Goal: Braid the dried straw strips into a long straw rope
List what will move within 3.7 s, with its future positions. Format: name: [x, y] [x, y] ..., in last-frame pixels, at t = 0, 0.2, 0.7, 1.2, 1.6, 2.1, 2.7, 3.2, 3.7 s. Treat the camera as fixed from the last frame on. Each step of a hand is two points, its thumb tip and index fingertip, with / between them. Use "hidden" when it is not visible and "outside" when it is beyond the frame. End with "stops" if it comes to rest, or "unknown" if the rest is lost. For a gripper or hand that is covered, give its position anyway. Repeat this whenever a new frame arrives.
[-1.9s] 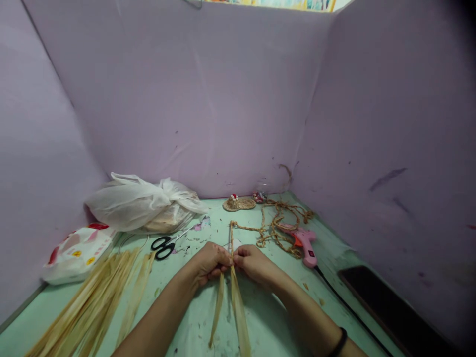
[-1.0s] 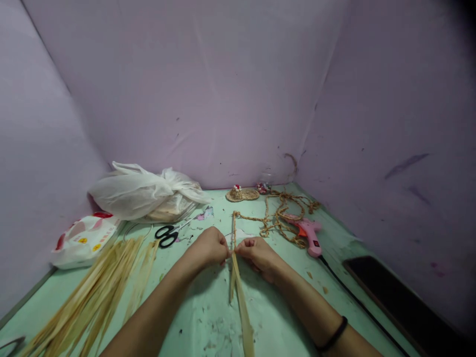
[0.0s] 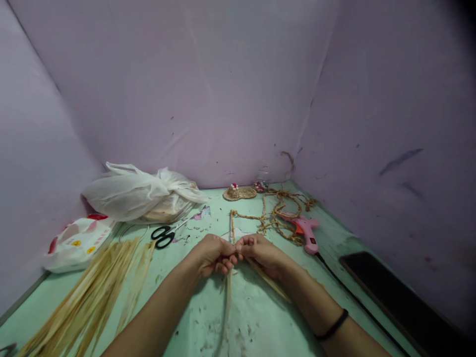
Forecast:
left hand: [240, 251]/[240, 258] [235, 255]/[237, 258] [233, 256]/[231, 260] [232, 253]/[229, 254] [231, 256]/[231, 257] [227, 259]/[225, 264] [228, 245]/[231, 250] [232, 261]/[228, 259] unknown
right hand: [237, 253]/[238, 255] [239, 255]/[238, 255] [236, 258]/[239, 261] [234, 244]/[239, 254] [235, 255]/[237, 260] [236, 256]/[236, 259] [233, 253]/[237, 257] [239, 257]/[236, 259] [238, 267]/[233, 273]

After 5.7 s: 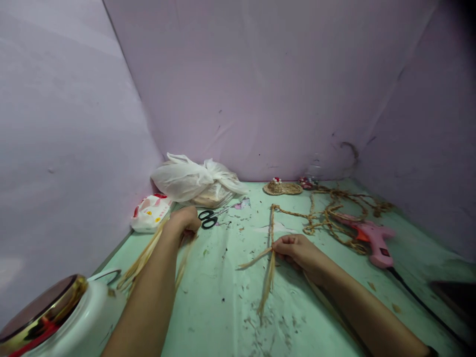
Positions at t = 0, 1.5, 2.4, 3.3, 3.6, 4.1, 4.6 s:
dried straw strip: [184, 256] hidden [264, 289] [247, 290] [255, 294] [245, 288] [243, 287]
left hand: [194, 230]/[195, 228] [259, 250]/[259, 252] [272, 249]/[266, 252] [265, 249]/[266, 255] [272, 247]/[266, 253] [256, 250]/[258, 254] [267, 248]/[265, 253]

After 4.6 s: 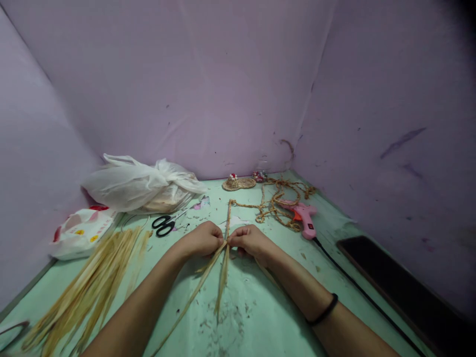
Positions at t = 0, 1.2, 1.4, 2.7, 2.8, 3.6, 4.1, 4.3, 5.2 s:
dried straw strip: [194, 295] [180, 281] [192, 289] [269, 292] [268, 292] hidden hidden hidden hidden
left hand: [221, 246]/[220, 251] [221, 245]/[221, 246] [224, 245]/[222, 245] [233, 243]/[226, 245] [233, 241]/[223, 243] [231, 244]/[225, 244] [231, 244]/[224, 243] [229, 242]/[220, 241] [228, 249]/[228, 250]
right hand: [229, 242]/[230, 244] [229, 244]/[229, 245] [229, 243]/[228, 246] [230, 239]/[234, 246] [229, 240]/[234, 245] [238, 244]/[238, 246] [236, 250]/[236, 249] [234, 252]/[233, 252] [230, 246]/[232, 254]

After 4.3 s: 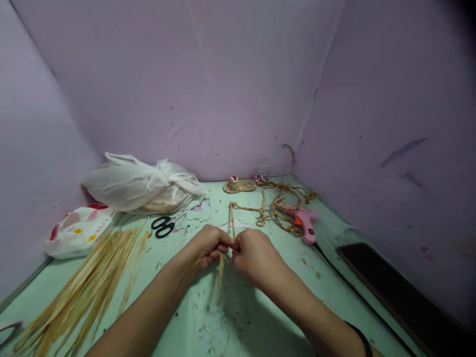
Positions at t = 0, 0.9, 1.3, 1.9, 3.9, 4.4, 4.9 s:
left hand: [230, 245]/[222, 244] [229, 252]/[228, 253] [227, 256]/[228, 261] [237, 254]/[235, 261] [232, 255]/[230, 257] [234, 254]/[231, 255] [227, 260]/[228, 267]
right hand: [235, 255]/[234, 255] [230, 249]/[233, 257] [235, 252]/[234, 255] [238, 255]/[238, 255] [237, 263]/[234, 268] [240, 245]/[237, 251] [236, 254]/[237, 257]

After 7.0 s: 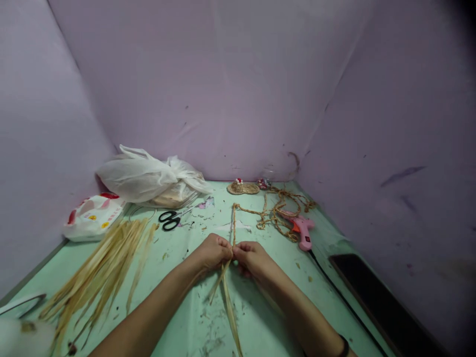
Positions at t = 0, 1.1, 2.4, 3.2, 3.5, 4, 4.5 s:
right hand: [236, 246]/[235, 255] [238, 254]/[239, 255] [242, 261]/[241, 268] [240, 258]/[239, 259] [239, 258]/[239, 258] [237, 259]/[238, 257] [240, 263]/[240, 269]

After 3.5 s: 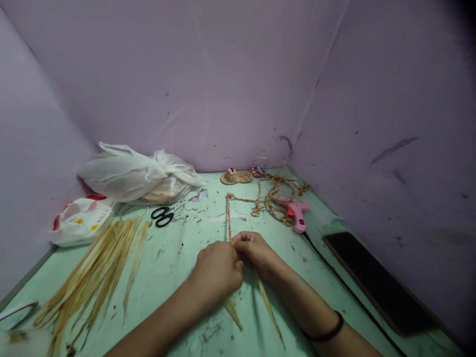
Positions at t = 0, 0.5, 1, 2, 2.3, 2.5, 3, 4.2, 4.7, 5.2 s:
dried straw strip: [137, 260] [137, 260] [137, 260] [137, 260] [137, 260] [137, 260] [137, 260] [137, 260] [140, 272] [185, 250]
left hand: [236, 258]/[233, 266] [233, 249]/[231, 253] [229, 252]/[226, 254] [230, 252]/[229, 256] [224, 258]/[224, 265] [231, 267]/[230, 271] [235, 244]/[235, 252] unknown
right hand: [233, 248]/[234, 248] [231, 249]/[232, 247] [234, 252]/[235, 258] [231, 251]/[231, 256] [232, 252]/[232, 253] [233, 252]/[231, 252] [234, 249]/[234, 249] [202, 219]/[209, 226] [144, 232]/[149, 233] [188, 207]/[200, 208]

